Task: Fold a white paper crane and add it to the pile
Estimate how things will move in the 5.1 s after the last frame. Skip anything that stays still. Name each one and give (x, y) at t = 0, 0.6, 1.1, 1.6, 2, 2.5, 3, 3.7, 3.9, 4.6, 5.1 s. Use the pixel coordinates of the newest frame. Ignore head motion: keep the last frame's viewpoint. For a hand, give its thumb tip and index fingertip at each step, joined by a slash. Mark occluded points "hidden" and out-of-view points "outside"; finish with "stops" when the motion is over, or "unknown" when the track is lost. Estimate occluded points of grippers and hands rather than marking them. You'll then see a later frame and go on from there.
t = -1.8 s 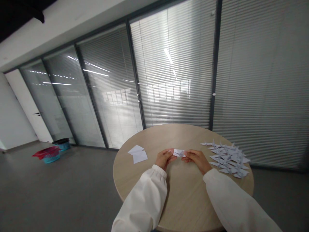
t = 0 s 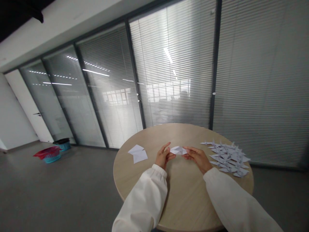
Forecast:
left hand: (171, 148)/(170, 143) (175, 152)/(174, 148) (176, 152)/(174, 146) (176, 151)/(175, 145) (176, 152)/(175, 146) (175, 151)/(174, 147) (174, 150)/(173, 149) (173, 149)/(172, 148) (171, 149)/(171, 148) stops

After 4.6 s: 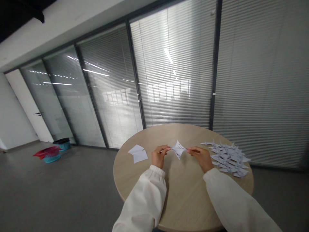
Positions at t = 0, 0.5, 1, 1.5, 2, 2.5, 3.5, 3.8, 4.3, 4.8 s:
white origami paper, partly folded: (179, 149) (178, 149) (179, 152) (179, 152) (178, 152) (177, 152) (179, 158) (181, 153) (180, 152) (179, 150)
left hand: (169, 148)/(169, 148) (170, 148)/(171, 149) (175, 152)/(173, 151) (173, 150)/(174, 149) (170, 148)/(171, 146) (175, 152)/(173, 150) (174, 150)/(174, 147) (182, 161)/(174, 143) (175, 152)/(176, 150) (172, 151)/(174, 149)

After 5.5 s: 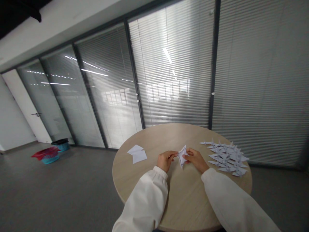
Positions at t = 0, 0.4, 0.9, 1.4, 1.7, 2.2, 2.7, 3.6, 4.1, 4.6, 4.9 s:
white origami paper, partly folded: (182, 155) (182, 157) (177, 149) (178, 151) (179, 152) (179, 154) (180, 153) (179, 152) (179, 154) stops
left hand: (177, 155)/(179, 153) (177, 155)/(180, 154) (170, 149)/(171, 148) (175, 156)/(175, 146) (176, 156)/(176, 150) (175, 157)/(178, 151) (176, 155)/(177, 147) (178, 158)/(177, 147) (179, 158)/(175, 147) (177, 154)/(176, 152) (178, 155)/(176, 150)
right hand: (183, 155)/(183, 153) (183, 156)/(183, 154) (184, 154)/(184, 145) (184, 154)/(182, 149) (184, 155)/(181, 150) (183, 156)/(180, 150) (184, 154)/(182, 149) (188, 149)/(186, 145) (185, 153)/(182, 150) stops

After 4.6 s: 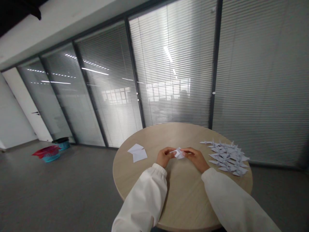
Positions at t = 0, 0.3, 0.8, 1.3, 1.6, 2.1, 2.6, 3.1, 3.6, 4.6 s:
left hand: (177, 153)/(176, 151) (178, 153)/(176, 148) (178, 153)/(177, 150) (179, 153)/(178, 152) (179, 153)/(178, 153) (181, 157)/(179, 151) (181, 158)/(178, 153) (180, 157)/(179, 156) (181, 156)/(180, 159) (183, 162)/(183, 160)

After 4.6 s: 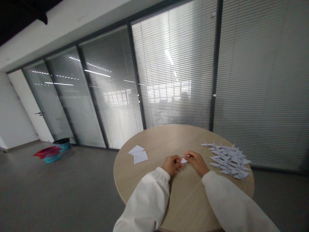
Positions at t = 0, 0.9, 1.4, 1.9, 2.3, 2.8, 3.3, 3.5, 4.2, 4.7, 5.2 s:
white origami paper, partly folded: (184, 160) (184, 160) (183, 161) (184, 162) (181, 158) (180, 161) (180, 160) (180, 161) (180, 164) (180, 164) (180, 161)
left hand: (185, 165)/(184, 162) (181, 157)/(181, 157) (182, 158)/(182, 159) (182, 160)/(181, 161) (178, 157)/(179, 159) (182, 160)/(181, 161) (181, 157)/(179, 159) (181, 158)/(179, 161) (180, 158)/(180, 160) (180, 159)/(180, 160) (179, 156)/(179, 158)
right hand: (184, 156)/(184, 158) (184, 157)/(182, 159) (183, 158)/(183, 161) (183, 159)/(184, 163) (183, 158)/(181, 161) (180, 162)/(181, 166) (183, 159)/(181, 160) (183, 159)/(183, 161) (181, 161)/(181, 163) (181, 161)/(182, 168) (179, 163)/(180, 169)

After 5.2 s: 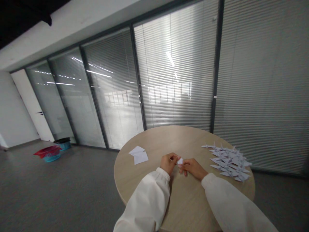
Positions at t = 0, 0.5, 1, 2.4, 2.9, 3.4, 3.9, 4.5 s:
left hand: (180, 157)/(180, 160) (182, 159)/(181, 160) (182, 159)/(181, 160) (178, 156)/(178, 153) (179, 156)/(179, 153) (182, 159)/(180, 154) (184, 162)/(184, 163) (182, 160)/(182, 163)
right hand: (179, 165)/(180, 171) (180, 166)/(181, 171) (180, 166)/(180, 170) (181, 166)/(182, 163) (181, 164)/(180, 163) (184, 158)/(183, 160) stops

